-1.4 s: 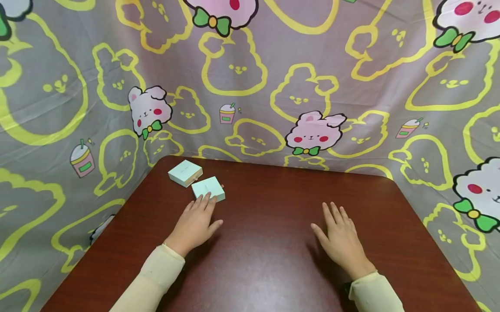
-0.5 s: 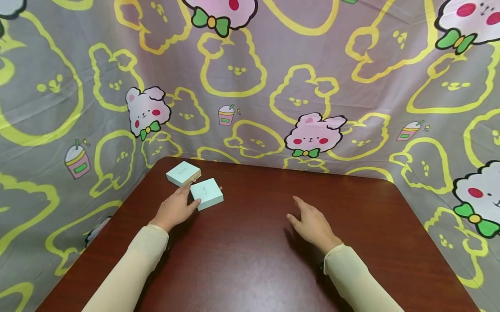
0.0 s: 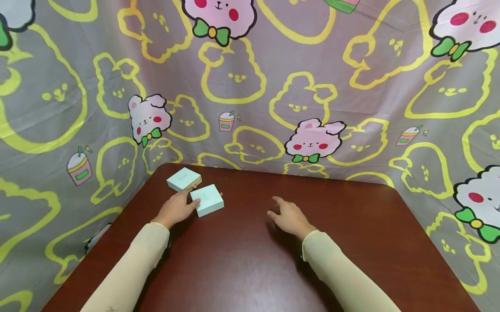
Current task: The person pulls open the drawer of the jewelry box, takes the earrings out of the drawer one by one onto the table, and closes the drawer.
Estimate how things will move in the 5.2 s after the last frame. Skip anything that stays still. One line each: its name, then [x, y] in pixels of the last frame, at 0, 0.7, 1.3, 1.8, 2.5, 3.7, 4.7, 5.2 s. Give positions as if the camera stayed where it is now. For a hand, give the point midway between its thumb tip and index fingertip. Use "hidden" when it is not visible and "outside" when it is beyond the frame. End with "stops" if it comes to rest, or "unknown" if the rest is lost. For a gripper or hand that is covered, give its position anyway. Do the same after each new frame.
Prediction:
mint green jewelry box with sliding drawer: [207, 199] [207, 199] [207, 199] [208, 200] [208, 200] [215, 203] [223, 207] [231, 211]
left hand: [195, 193] [196, 191] [195, 190] [197, 193] [196, 193] [205, 195] [213, 199] [220, 203]
right hand: [270, 205] [246, 201] [233, 200] [226, 199] [222, 206] [230, 210] [237, 216] [244, 220]

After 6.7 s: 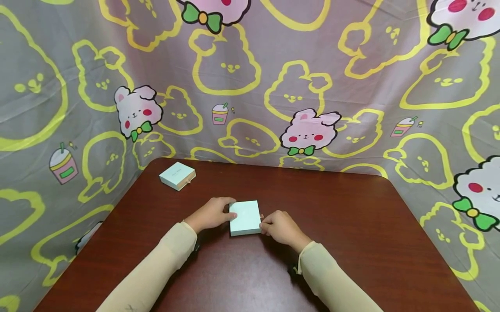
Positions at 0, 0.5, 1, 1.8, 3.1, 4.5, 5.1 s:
mint green jewelry box with sliding drawer: [245, 217] [252, 220] [258, 223] [268, 228] [282, 234] [289, 238] [290, 240]
left hand: [236, 209] [243, 215] [249, 218] [260, 221] unknown
right hand: [261, 230] [270, 234] [275, 238] [286, 243] [297, 247] [308, 238] [307, 241]

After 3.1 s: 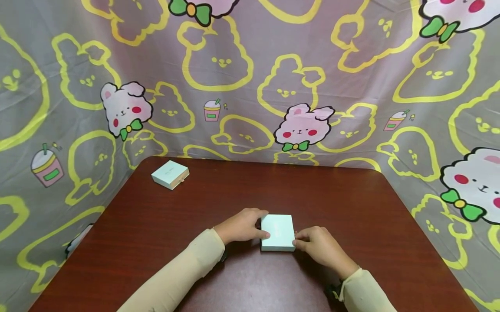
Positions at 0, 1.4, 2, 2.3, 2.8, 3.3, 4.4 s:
mint green jewelry box with sliding drawer: [277, 231] [285, 234] stops
right hand: [293, 243] [304, 234] [303, 237] stops

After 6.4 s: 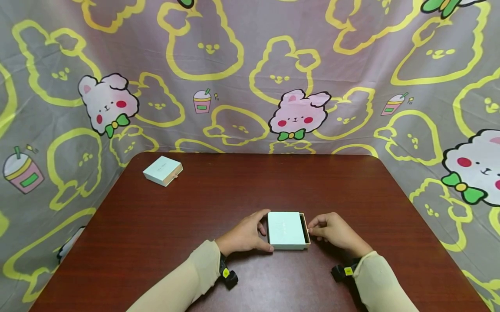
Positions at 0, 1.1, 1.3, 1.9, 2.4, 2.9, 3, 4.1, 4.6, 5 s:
right hand: [309, 232] [315, 230] [316, 230] [318, 229] [321, 229] [323, 229] [324, 229] [328, 230] stops

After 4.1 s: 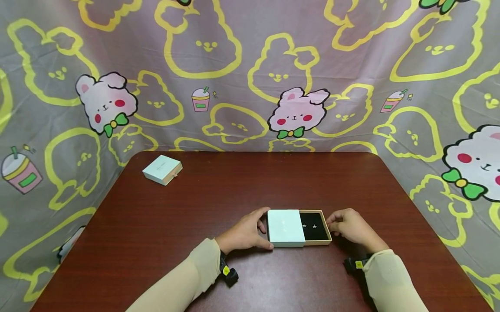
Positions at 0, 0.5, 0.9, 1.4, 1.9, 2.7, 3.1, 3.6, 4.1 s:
right hand: [328, 228] [329, 228] [331, 227] [333, 224] [332, 221] [323, 222] [319, 222] [314, 225] [313, 228]

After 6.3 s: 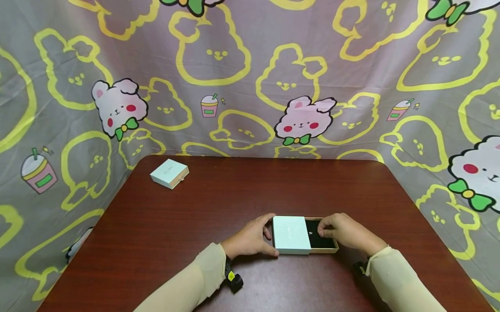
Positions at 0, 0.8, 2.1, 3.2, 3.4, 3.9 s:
small silver star earring: [320, 232] [321, 231] [327, 225] [333, 222] [334, 222] [337, 221]
right hand: [321, 236] [323, 233] [329, 227] [335, 224] [336, 223] [339, 222]

